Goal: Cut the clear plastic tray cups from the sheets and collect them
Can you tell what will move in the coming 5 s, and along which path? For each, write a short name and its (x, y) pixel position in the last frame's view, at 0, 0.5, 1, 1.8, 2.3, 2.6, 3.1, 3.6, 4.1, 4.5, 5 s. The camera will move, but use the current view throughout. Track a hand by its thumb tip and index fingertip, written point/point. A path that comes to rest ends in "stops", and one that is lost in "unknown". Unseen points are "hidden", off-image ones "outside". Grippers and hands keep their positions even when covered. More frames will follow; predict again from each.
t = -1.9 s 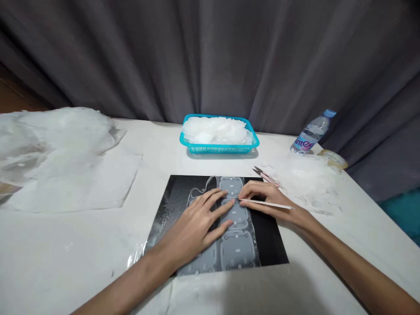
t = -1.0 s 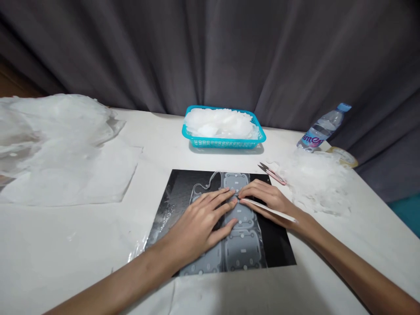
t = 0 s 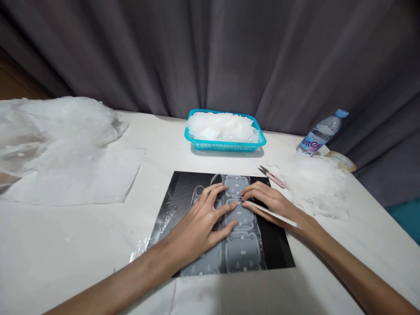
white craft knife: (270, 214) (271, 210) (269, 216) (298, 151) (292, 181) (270, 210) (254, 205) (248, 213) (253, 188) (248, 211) (243, 203)
clear plastic tray cup: (236, 186) (236, 186) (236, 186) (268, 147) (222, 186) (216, 189) (216, 191) (219, 196) (215, 201) (215, 200) (209, 185)
left hand: (233, 222)/(239, 205) (236, 222)/(239, 206) (235, 223)/(238, 205) (234, 221)/(240, 207) (231, 190)/(229, 188) (231, 189)/(223, 191) (231, 191)/(218, 195) (231, 196)/(219, 200) (224, 191)/(223, 202) (220, 187)/(223, 199) (213, 179)/(218, 170)
right hand: (248, 206)/(242, 202) (247, 206)/(242, 202) (247, 205)/(242, 205) (279, 142)/(280, 145) (255, 169)/(252, 182) (246, 181)/(238, 176) (232, 197)/(230, 193) (242, 186)/(239, 189) (251, 175)/(250, 171) (233, 200)/(235, 196) (237, 184)/(242, 189)

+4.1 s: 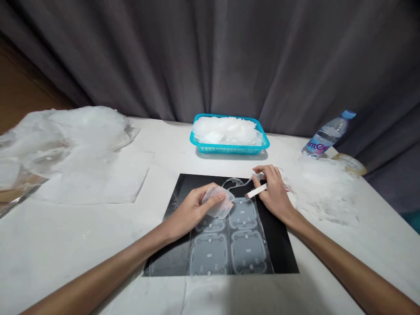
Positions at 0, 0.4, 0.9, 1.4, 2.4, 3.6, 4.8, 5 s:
white craft knife: (257, 191) (251, 213) (247, 205) (245, 201) (280, 214) (275, 225) (264, 224) (259, 213)
clear plastic sheet of molded cups: (229, 249) (229, 249) (229, 249) (229, 249) (231, 231) (231, 233) stops
clear plastic tray cup: (219, 202) (219, 202) (213, 187) hidden hidden hidden hidden hidden
clear plastic tray cup: (243, 214) (243, 214) (243, 214) (243, 214) (243, 214) (243, 214) (231, 194) (231, 195)
left hand: (227, 193)/(226, 204) (223, 188)/(227, 201) (217, 181)/(222, 172) (227, 107)/(222, 106) (245, 212)/(245, 194) (246, 217)/(248, 189) (238, 186)/(228, 186) (242, 196)/(229, 184)
right hand: (255, 177)/(254, 173) (237, 202)/(238, 198) (241, 187)/(246, 191) (241, 183)/(245, 189) (254, 210)/(251, 211) (253, 214)/(243, 206) (250, 197)/(245, 180) (245, 198)/(244, 180)

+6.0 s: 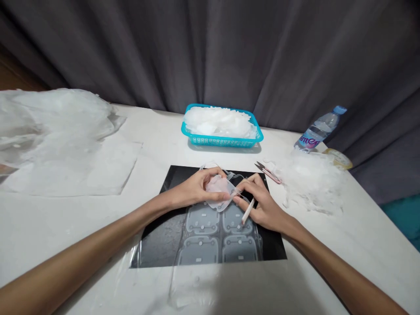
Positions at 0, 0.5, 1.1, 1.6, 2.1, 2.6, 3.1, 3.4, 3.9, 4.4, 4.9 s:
white craft knife: (248, 211) (254, 188) (249, 202) (242, 201) (268, 200) (231, 207) (231, 211) (228, 218) (231, 222) (265, 164) (269, 210)
clear plastic sheet of molded cups: (220, 227) (219, 229) (215, 229) (215, 229) (215, 229) (215, 229) (215, 229) (215, 229) (215, 229) (208, 232) (203, 237)
clear plastic tray cup: (220, 192) (213, 204) (211, 181) (202, 116) hidden hidden hidden hidden hidden hidden hidden
clear plastic tray cup: (198, 192) (198, 192) (198, 192) (198, 192) (198, 192) (198, 192) (198, 192) (198, 192) (198, 192) (229, 162) (190, 187)
left hand: (231, 198)/(225, 186) (222, 216)/(219, 202) (221, 173)/(224, 174) (219, 115)/(220, 101) (203, 215)/(210, 189) (205, 217)/(211, 186) (205, 216)/(211, 183) (205, 215)/(211, 182) (204, 216)/(211, 183) (205, 215)/(202, 166) (200, 185)/(197, 187)
right hand: (235, 199)/(235, 198) (251, 179)/(249, 179) (238, 192)/(236, 188) (236, 189)/(235, 187) (259, 191)/(237, 188) (207, 208)/(207, 211) (209, 209)/(204, 210) (206, 211)/(201, 212) (210, 211)/(203, 209) (241, 153)/(243, 139) (237, 173)/(230, 197)

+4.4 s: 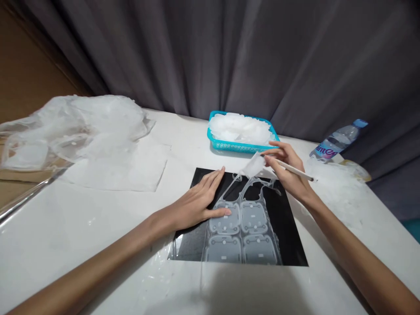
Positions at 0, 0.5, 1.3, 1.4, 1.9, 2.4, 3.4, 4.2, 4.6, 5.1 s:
white craft knife: (290, 169) (304, 211) (246, 209) (246, 210) (250, 203) (250, 195) (242, 220) (250, 210) (250, 215) (254, 211)
clear plastic tray cup: (254, 165) (221, 186) (218, 189) (218, 189) (217, 188) (211, 203) (212, 209) (220, 200) (223, 197) (226, 195)
left hand: (232, 213)/(228, 167) (230, 185)/(225, 186) (233, 191)/(221, 191) (232, 191)/(221, 191) (233, 194)/(221, 190) (223, 217)/(221, 204) (228, 201)/(224, 203) (222, 183)/(220, 187) (222, 183)/(224, 185) (220, 178)/(231, 179)
right hand: (266, 157)/(268, 145) (274, 175)/(260, 197) (234, 199)/(236, 200) (235, 198)/(237, 198) (234, 200)/(234, 198) (245, 188)/(243, 186) (232, 202)/(230, 203) (242, 190)/(240, 188) (243, 192)/(237, 188) (250, 188)/(241, 188)

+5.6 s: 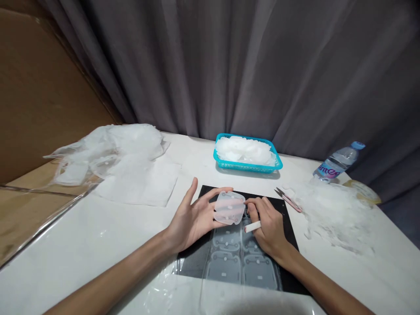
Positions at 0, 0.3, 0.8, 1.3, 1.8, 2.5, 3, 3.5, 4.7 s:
white craft knife: (253, 227) (250, 225) (240, 221) (242, 225) (275, 223) (289, 246) (281, 245) (278, 251) (303, 250)
clear plastic sheet of molded cups: (241, 250) (241, 249) (237, 248) (239, 251) (243, 253) (231, 230) (230, 234) stops
clear plastic tray cup: (229, 208) (225, 203) (203, 133) hidden hidden hidden hidden hidden hidden
clear plastic tray cup: (248, 214) (248, 214) (248, 214) (248, 214) (248, 214) (248, 214) (248, 214) (248, 214) (235, 211)
left hand: (198, 177)/(232, 189) (192, 170)/(228, 181) (213, 130)/(204, 120) (230, 163)/(226, 146) (230, 254)/(242, 221) (222, 216)/(225, 198) (245, 241)/(249, 217) (246, 242)/(248, 219) (245, 215)/(245, 211)
right hand: (249, 205)/(244, 206) (248, 204)/(243, 206) (241, 203)/(240, 211) (243, 204)/(240, 212) (274, 210)/(247, 215) (262, 233)/(260, 233) (256, 236)/(253, 236) (255, 236)/(252, 235) (264, 227)/(251, 208)

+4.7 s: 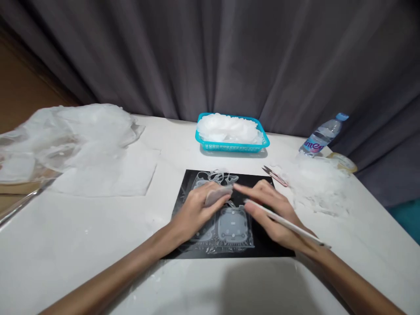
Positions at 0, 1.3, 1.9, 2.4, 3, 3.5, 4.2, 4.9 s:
white craft knife: (285, 222) (246, 222) (252, 211) (253, 197) (247, 241) (239, 233) (273, 232) (253, 220)
clear plastic sheet of molded cups: (216, 218) (218, 223) (217, 220) (223, 220) (221, 221) (218, 212) (229, 215) (233, 226)
clear plastic tray cup: (219, 194) (217, 210) (212, 202) (220, 205) (213, 196) (232, 100) hidden hidden
left hand: (229, 197)/(230, 192) (231, 200)/(226, 203) (220, 187)/(218, 193) (223, 190)/(225, 194) (218, 190)/(217, 176) (241, 105)/(243, 98) (211, 229)/(217, 193) (221, 227)/(225, 197)
right hand: (248, 205)/(234, 189) (235, 203)/(230, 204) (249, 192)/(246, 194) (252, 183)/(248, 183) (232, 230)/(230, 207) (224, 231)/(230, 196) (258, 202)/(245, 201) (227, 218)/(225, 220)

